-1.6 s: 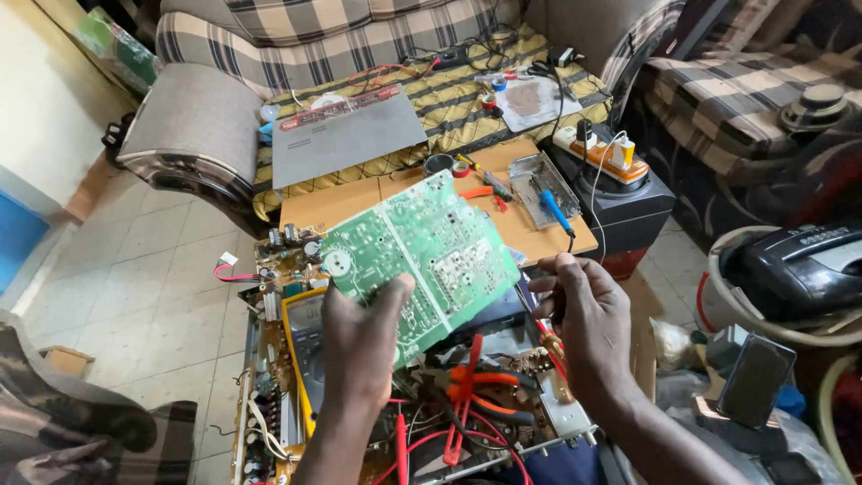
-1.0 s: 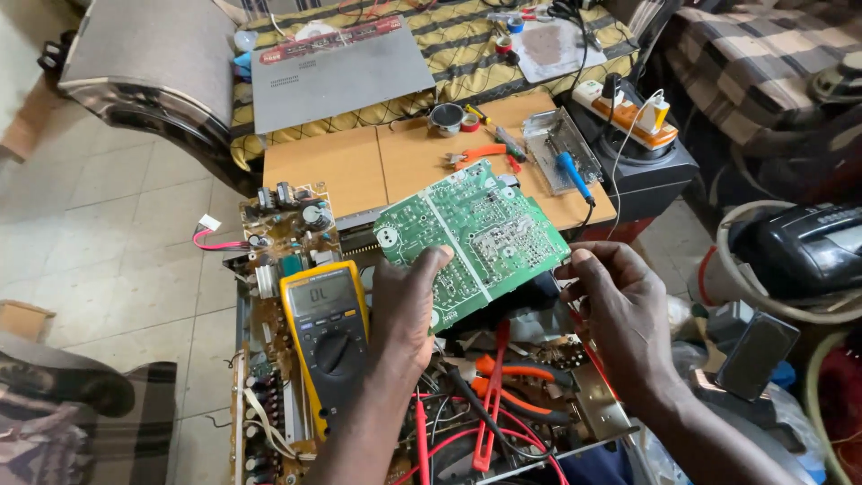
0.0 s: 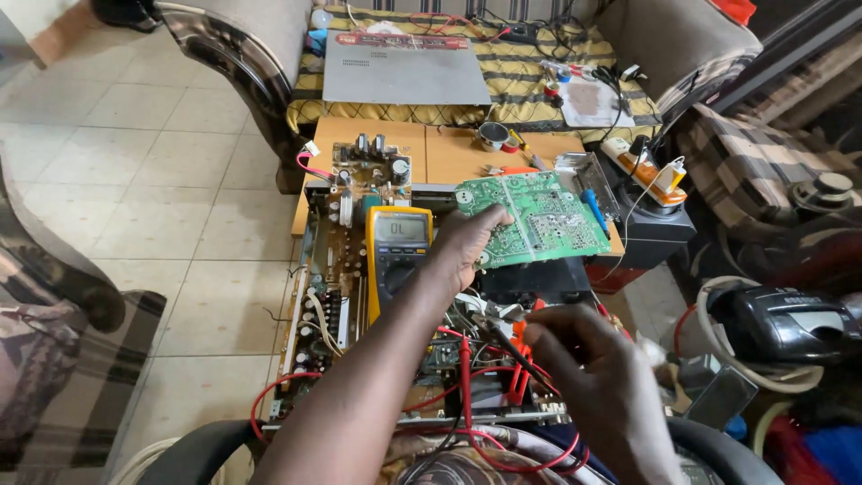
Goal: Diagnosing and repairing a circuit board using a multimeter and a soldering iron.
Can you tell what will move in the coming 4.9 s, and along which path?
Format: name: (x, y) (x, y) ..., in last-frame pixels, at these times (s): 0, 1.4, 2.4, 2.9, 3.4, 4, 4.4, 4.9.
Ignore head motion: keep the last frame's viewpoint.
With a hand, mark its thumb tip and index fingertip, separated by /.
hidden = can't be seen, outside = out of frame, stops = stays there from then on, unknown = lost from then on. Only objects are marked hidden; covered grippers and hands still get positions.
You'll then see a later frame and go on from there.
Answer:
green circuit board: (531, 220) (531, 232) (533, 231) (540, 230) (546, 229) (546, 237) (541, 242) (552, 234)
thin silver solder wire: hidden hidden hidden hidden (589, 256) (562, 252) stops
left hand: (512, 222)/(500, 222) (515, 230)/(487, 250) (514, 234)/(476, 250) (524, 232)/(487, 249) (536, 229)/(499, 248) (535, 225)/(517, 212) (527, 223)/(517, 230) (541, 215)/(528, 208)
right hand: (528, 333)/(521, 329) (453, 353)/(454, 347) (419, 355)/(418, 354) (525, 321)/(524, 324) (597, 235)/(596, 236) (584, 239)/(582, 244) stops

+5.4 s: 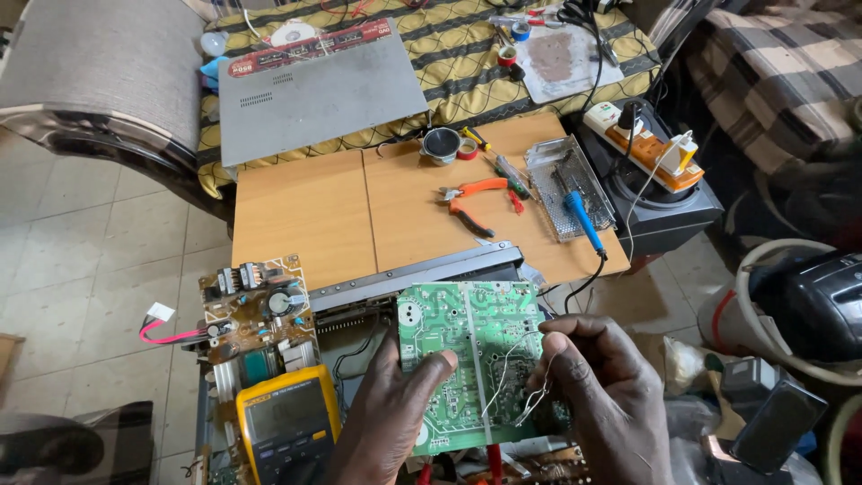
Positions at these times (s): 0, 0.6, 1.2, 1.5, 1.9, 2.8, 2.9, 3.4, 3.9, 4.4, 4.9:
green circuit board: (477, 364) (480, 368) (478, 367) (480, 368) (488, 367) (496, 358) (493, 357) (492, 356) (485, 360) (486, 357) (481, 351)
thin silver solder wire: (515, 381) (514, 390) (520, 391) (524, 394) hidden hidden hidden hidden (452, 451) (465, 448) (455, 441)
left hand: (447, 351)/(435, 310) (411, 319)/(415, 304) (445, 333)/(442, 319) (434, 340)/(412, 331) (419, 341)/(402, 318) (425, 331)/(451, 368) (428, 338)/(452, 363) (447, 351)/(445, 364) (442, 345)/(444, 357) (441, 346)/(445, 354) (429, 344)/(434, 350)
right hand: (555, 341)/(545, 336) (551, 337)/(539, 343) (550, 337)/(539, 345) (553, 336)/(541, 342) (605, 342)/(580, 319) (449, 412)/(434, 395) (413, 427)/(421, 407) (400, 432)/(416, 410) (513, 367)/(533, 321) (525, 352)/(532, 320) (524, 339)/(523, 312)

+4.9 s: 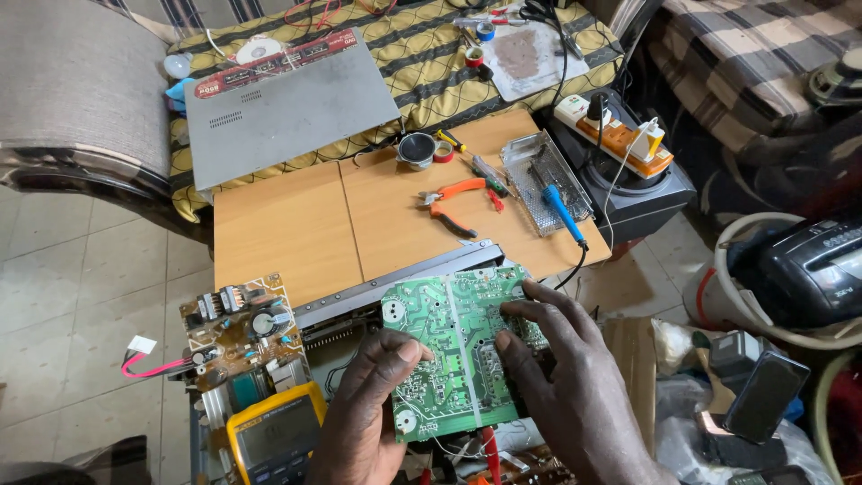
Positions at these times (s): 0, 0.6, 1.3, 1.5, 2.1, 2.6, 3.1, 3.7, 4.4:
green circuit board: (463, 353) (451, 339) (456, 343) (456, 344) (457, 347) (461, 357) (465, 375) stops
thin silver solder wire: (444, 445) (442, 439) (415, 450) (414, 454) (413, 448) (405, 448) (391, 453) (407, 457) (398, 465)
blue soldering iron: (559, 207) (559, 207) (558, 205) (557, 203) (558, 202) (577, 183) (584, 295) (438, 281) (479, 300)
left hand: (412, 350)/(418, 356) (380, 345)/(386, 348) (392, 352)/(400, 357) (396, 354)/(403, 361) (409, 353)/(396, 376) (419, 359)/(400, 377) (428, 368)/(404, 387) (425, 360)/(404, 375) (424, 354)/(416, 363)
right hand: (504, 337)/(502, 310) (587, 251)/(576, 249) (577, 218)/(555, 223) (581, 214)/(567, 218) (585, 232)/(570, 216) (637, 199)/(625, 202) (661, 267)/(639, 274) (438, 362)/(442, 335) (517, 340)/(503, 293)

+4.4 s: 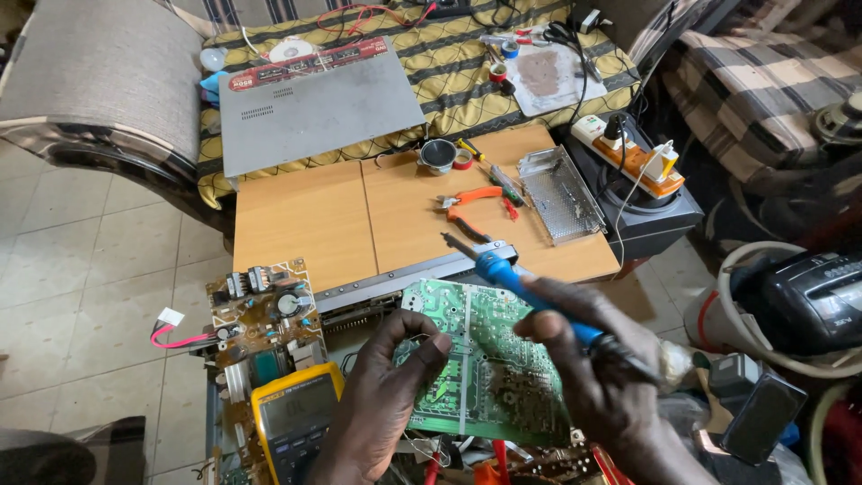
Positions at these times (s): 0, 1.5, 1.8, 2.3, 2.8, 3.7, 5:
blue soldering iron: (515, 283) (595, 317) (595, 316) (596, 315) (593, 316) (593, 316) (601, 314)
right hand: (547, 322)/(531, 283) (649, 281)/(622, 300) (647, 280)/(622, 301) (648, 280)/(621, 297) (647, 280)/(621, 299) (650, 279)/(619, 299) (671, 277)/(637, 296)

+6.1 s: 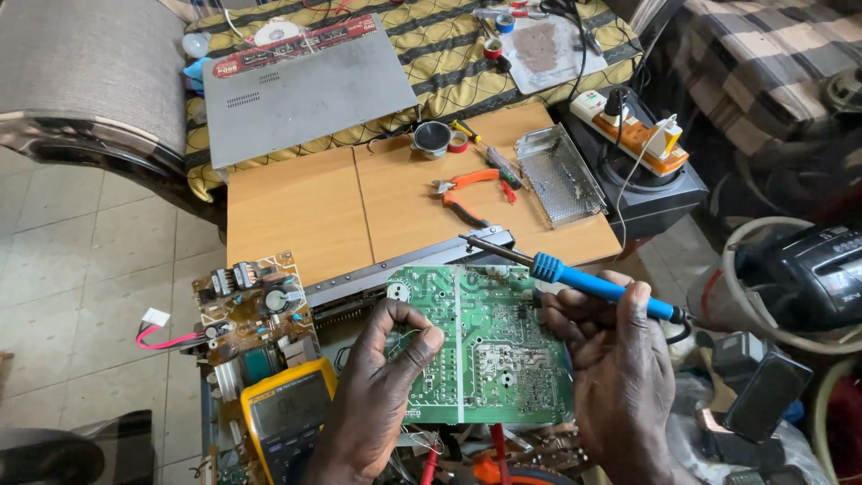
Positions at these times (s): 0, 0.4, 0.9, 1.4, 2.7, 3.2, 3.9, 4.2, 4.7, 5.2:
thin silver solder wire: (418, 436) (418, 436) (419, 433) (419, 432) (410, 331) (419, 325) stops
blue soldering iron: (571, 278) (572, 275) (574, 274) (571, 276) (593, 294) (583, 295) stops
left hand: (435, 334)/(426, 335) (433, 333)/(424, 335) (433, 331)/(425, 332) (435, 329)/(429, 332) (439, 325)/(435, 326) (452, 322)/(446, 326) (455, 320)/(450, 326) stops
right hand: (645, 291)/(601, 276) (648, 290)/(604, 276) (648, 289)/(604, 275) (645, 288)/(599, 278) (644, 278)/(624, 280) (632, 278)/(617, 277) stops

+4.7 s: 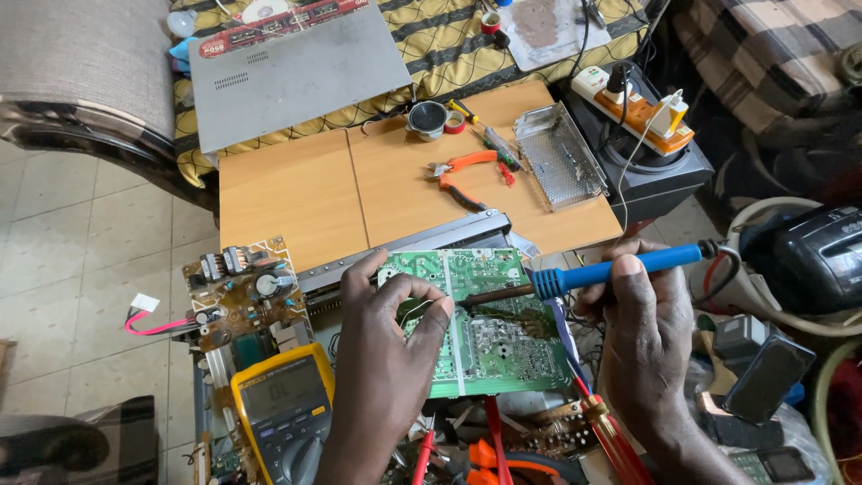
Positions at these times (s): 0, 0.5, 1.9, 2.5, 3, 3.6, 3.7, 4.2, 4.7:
left hand: (447, 306)/(445, 313) (450, 309)/(446, 311) (438, 299)/(436, 301) (442, 308)/(443, 307) (420, 309)/(419, 279) (417, 301)/(418, 308) (424, 303)/(422, 304) (422, 297)/(424, 295) (429, 300)/(430, 298)

